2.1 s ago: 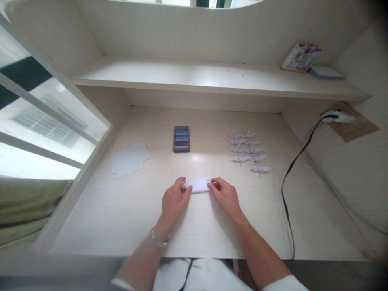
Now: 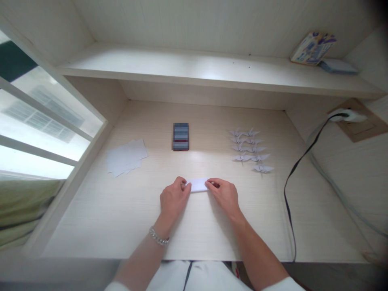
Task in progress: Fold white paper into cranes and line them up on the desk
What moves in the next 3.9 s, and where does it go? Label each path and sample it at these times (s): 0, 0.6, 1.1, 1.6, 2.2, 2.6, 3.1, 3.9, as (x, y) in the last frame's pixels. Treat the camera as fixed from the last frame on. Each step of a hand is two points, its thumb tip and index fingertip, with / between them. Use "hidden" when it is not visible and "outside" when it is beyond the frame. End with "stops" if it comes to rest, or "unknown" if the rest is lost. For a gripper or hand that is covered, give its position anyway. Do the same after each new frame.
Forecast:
right hand: (210, 183)/(208, 183) (209, 182)/(207, 182) (209, 182)/(207, 182) (210, 182)/(207, 182) (208, 182)/(206, 181) (197, 195)/(194, 184) (195, 197)/(195, 185) (191, 211)/(194, 192)

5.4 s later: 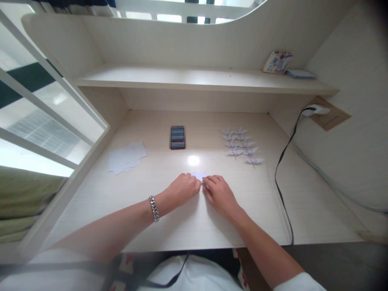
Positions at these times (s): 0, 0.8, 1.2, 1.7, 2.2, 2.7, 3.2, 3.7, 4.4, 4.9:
folded white paper: (199, 176) (192, 171) (192, 171) (192, 172) (192, 172) (192, 172) (192, 172) (191, 180) (192, 185) (190, 181)
left hand: (194, 186)/(196, 189) (184, 164)/(186, 163) (185, 168)/(185, 164) (185, 168)/(185, 164) (185, 169)/(185, 165) (185, 169)/(185, 165) (185, 169)/(186, 165) (188, 172)/(188, 175) (190, 176)/(191, 179) (188, 174)/(188, 176)
right hand: (207, 188)/(201, 180) (200, 167)/(199, 167) (200, 168)/(199, 168) (200, 168)/(199, 169) (200, 168)/(199, 168) (201, 166)/(199, 169) (201, 167)/(200, 172) (196, 172)/(195, 174) (197, 178)/(194, 181) (196, 175)/(195, 177)

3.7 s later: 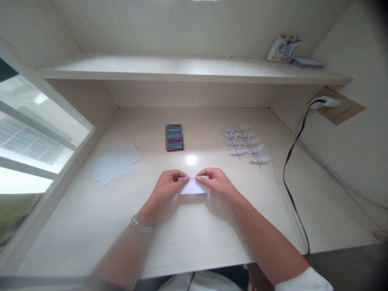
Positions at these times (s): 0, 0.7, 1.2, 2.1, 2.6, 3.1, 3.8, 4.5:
folded white paper: (193, 187) (195, 193) (192, 189) (190, 176) (186, 186) (186, 190) (185, 193) (186, 190)
right hand: (199, 178)/(197, 180) (200, 185)/(196, 188) (198, 181)/(197, 183) (201, 176)/(200, 175) (197, 185)/(195, 180) stops

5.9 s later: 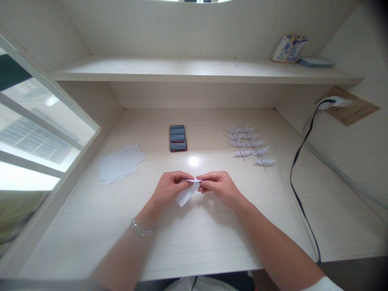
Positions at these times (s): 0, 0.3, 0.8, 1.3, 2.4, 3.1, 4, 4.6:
right hand: (201, 184)/(196, 179) (204, 184)/(197, 179) (199, 186)/(195, 184) (200, 184)/(196, 182) (199, 185)/(195, 183) (199, 183)/(198, 180) (205, 175)/(201, 173) (202, 179)/(200, 185)

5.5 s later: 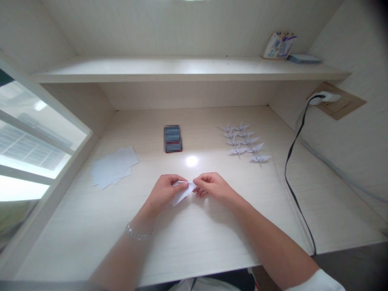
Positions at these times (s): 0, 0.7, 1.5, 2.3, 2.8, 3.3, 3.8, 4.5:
folded white paper: (185, 192) (185, 193) (187, 193) (186, 192) (180, 183) (184, 187) (186, 193) (185, 190)
left hand: (188, 184)/(189, 187) (189, 184)/(191, 186) (189, 183)/(190, 187) (190, 181)/(190, 188) (178, 175)/(178, 180) (184, 178)/(184, 183) (189, 183)/(190, 187) (186, 180)/(187, 183)
right hand: (194, 180)/(193, 189) (192, 184)/(191, 186) (192, 185)/(191, 188) (192, 185)/(192, 188) (200, 179)/(200, 183) (195, 183)/(196, 187) (195, 186)/(193, 189) (194, 185)/(192, 187)

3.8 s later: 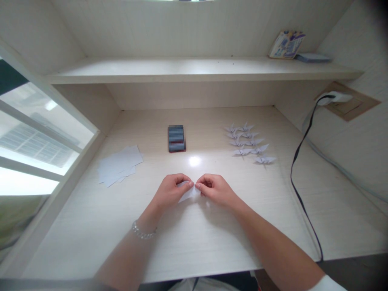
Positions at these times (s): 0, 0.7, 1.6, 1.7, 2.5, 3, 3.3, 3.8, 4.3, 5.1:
folded white paper: (189, 192) (189, 189) (179, 180) (184, 182) (192, 188) (194, 193) stops
left hand: (193, 182)/(194, 187) (190, 179)/(190, 183) (178, 172)/(177, 174) (182, 174)/(182, 177) (193, 181)/(193, 182) (199, 185)/(199, 187) (199, 185)/(198, 188) (199, 186)/(199, 190) (196, 181)/(196, 185) (195, 185)/(196, 189)
right hand: (198, 185)/(197, 189) (198, 184)/(195, 187) (205, 179)/(205, 182) (203, 179)/(201, 182) (200, 177)/(200, 178) (200, 177)/(199, 180) (200, 178)/(199, 181) (200, 178)/(199, 181) (199, 176)/(197, 180) (202, 187)/(198, 189)

